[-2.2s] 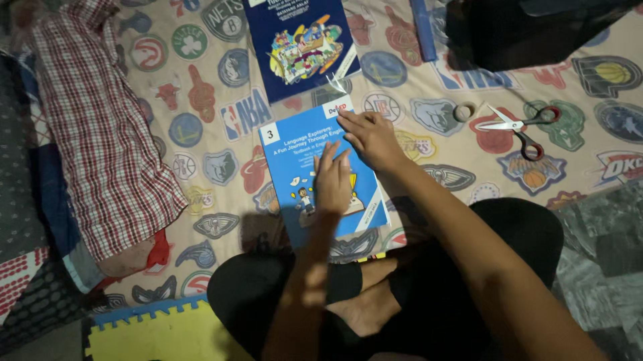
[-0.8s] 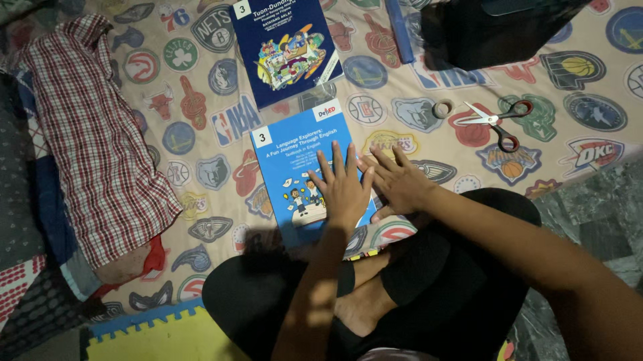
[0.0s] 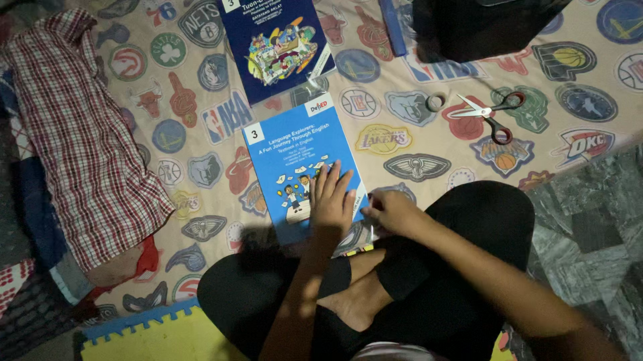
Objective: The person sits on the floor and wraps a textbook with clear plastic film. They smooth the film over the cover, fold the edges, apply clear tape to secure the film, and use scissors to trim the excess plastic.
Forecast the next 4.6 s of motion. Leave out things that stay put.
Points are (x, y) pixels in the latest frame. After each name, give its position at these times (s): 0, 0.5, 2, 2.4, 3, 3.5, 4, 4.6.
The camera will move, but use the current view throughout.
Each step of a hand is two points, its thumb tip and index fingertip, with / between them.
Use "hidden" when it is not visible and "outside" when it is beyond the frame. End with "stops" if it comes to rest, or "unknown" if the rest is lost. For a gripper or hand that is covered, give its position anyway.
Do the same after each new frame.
left hand: (354, 194)/(350, 172) (371, 252)/(364, 199) (358, 238)/(359, 208) (359, 240)/(358, 208) (358, 242)/(359, 210) (360, 241)/(361, 210) (362, 250)/(367, 217) (355, 207)/(354, 195)
right hand: (366, 212)/(373, 208) (371, 216)/(372, 221) (369, 220)/(368, 217) (369, 218)/(369, 214) (366, 222)/(367, 214) (369, 226)/(367, 215) (379, 212)/(380, 193) (351, 173)/(354, 173)

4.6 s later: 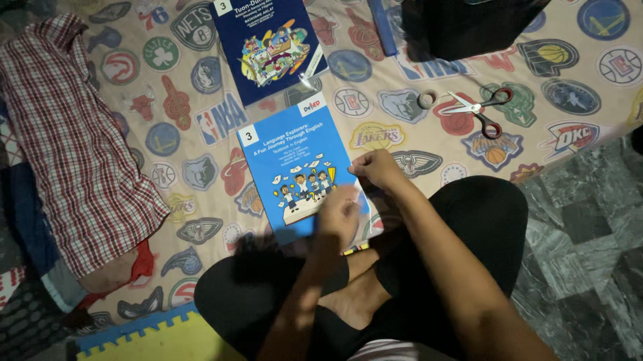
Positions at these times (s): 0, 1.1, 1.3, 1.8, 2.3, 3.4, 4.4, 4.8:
light blue English textbook: (304, 168) (301, 171) (301, 171) (302, 172) (300, 174) (299, 176) stops
clear plastic film: (307, 169) (304, 171) (304, 171) (304, 172) (302, 174) (301, 176) stops
left hand: (358, 203)/(356, 191) (342, 155)/(320, 147) (343, 155)/(320, 149) (325, 159)/(325, 134) (321, 161)/(321, 153) (320, 166)/(321, 156) (330, 182)/(328, 181) (331, 181)/(327, 184)
right hand: (351, 170)/(354, 170) (348, 175)/(343, 175) (347, 175)/(338, 177) (346, 177)/(345, 183) (340, 179)/(345, 182) stops

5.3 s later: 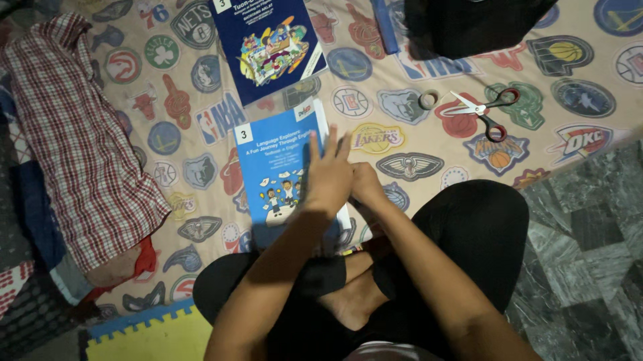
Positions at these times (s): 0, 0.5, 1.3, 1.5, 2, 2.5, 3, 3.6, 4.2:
light blue English textbook: (291, 174) (292, 171) (290, 168) (292, 169) (293, 171) (305, 147) (303, 154) stops
clear plastic film: (293, 174) (294, 171) (291, 168) (293, 169) (294, 171) (305, 149) stops
left hand: (348, 173)/(345, 164) (340, 166)/(316, 137) (338, 167)/(334, 140) (336, 166)/(333, 138) (249, 164)/(239, 154) (259, 143)/(260, 139) (358, 138)/(346, 105) (350, 111)/(341, 82) (362, 125)/(342, 89)
right hand: (339, 176)/(342, 179) (338, 171)/(339, 183) (342, 207)/(343, 181) (346, 217)/(347, 190) (347, 216)/(348, 192) (360, 195)/(361, 173) (356, 202)/(361, 182) stops

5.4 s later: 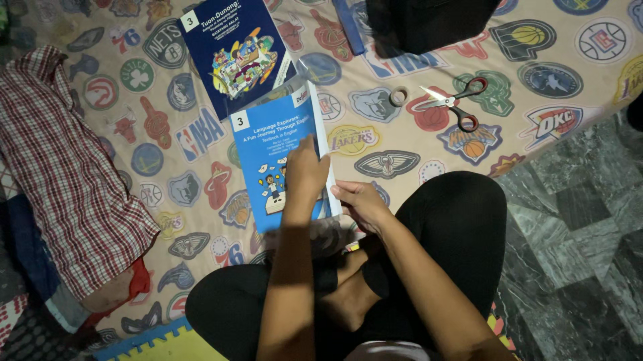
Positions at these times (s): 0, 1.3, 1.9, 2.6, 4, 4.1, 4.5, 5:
light blue English textbook: (286, 157) (283, 159) (285, 162) (245, 177) (258, 177) (256, 178) (256, 178) (260, 183)
clear plastic film: (287, 159) (285, 161) (286, 164) (322, 159) (334, 152) (332, 153) (330, 151) (335, 154)
left hand: (326, 155)/(308, 134) (324, 162)/(320, 159) (292, 166)/(298, 160) (183, 200)/(187, 185) (308, 172)/(307, 158) (323, 168)/(322, 153) (326, 168)/(322, 150) (330, 175)/(325, 155)
right hand: (335, 188)/(326, 185) (334, 187)/(334, 174) (335, 187)/(331, 179) (333, 188)/(330, 180) (344, 181)/(338, 174) (345, 182)/(339, 174) (344, 182)/(339, 172) (442, 54)/(436, 58)

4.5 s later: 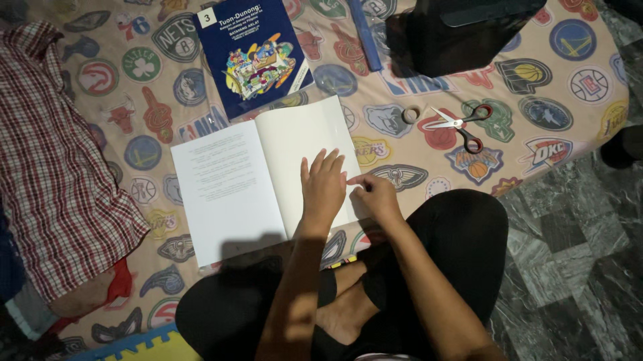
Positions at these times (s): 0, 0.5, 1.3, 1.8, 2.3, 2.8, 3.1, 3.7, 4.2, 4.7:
light blue English textbook: (267, 179) (274, 184) (274, 184) (276, 185) stops
small piece of clear tape: hidden hidden hidden hidden (493, 38) (324, 122) (317, 117) (310, 122) (312, 118) (316, 115)
left hand: (344, 175)/(342, 157) (347, 183)/(344, 162) (349, 183)/(346, 163) (350, 184)/(348, 164) (350, 186)/(348, 165) stops
right hand: (356, 191)/(352, 180) (467, 79)/(459, 82) (517, 42)/(508, 58) (513, 53)/(489, 55) (501, 41)/(498, 48) (326, 124)/(328, 126) (319, 117)/(324, 121) (311, 118)/(315, 123) (314, 118)/(317, 114) (317, 116)/(320, 111)

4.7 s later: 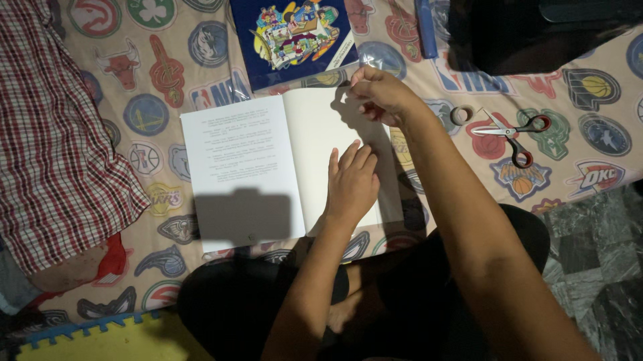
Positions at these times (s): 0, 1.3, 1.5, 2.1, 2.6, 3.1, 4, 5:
small piece of clear tape: (350, 90) (357, 96) (359, 98) (354, 93) (352, 94) (364, 99) (372, 105) (373, 90)
left hand: (374, 177)/(374, 160) (374, 172)/(377, 158) (371, 171)/(376, 156) (373, 175)/(373, 147) (375, 175)/(374, 145) (376, 175)/(377, 140) stops
right hand: (351, 91)/(355, 86) (359, 95)/(366, 99) (360, 97)/(369, 101) (352, 90)/(363, 94) (353, 97)/(356, 98) (367, 98)/(372, 101) (369, 108)/(397, 92) (373, 88)/(400, 85)

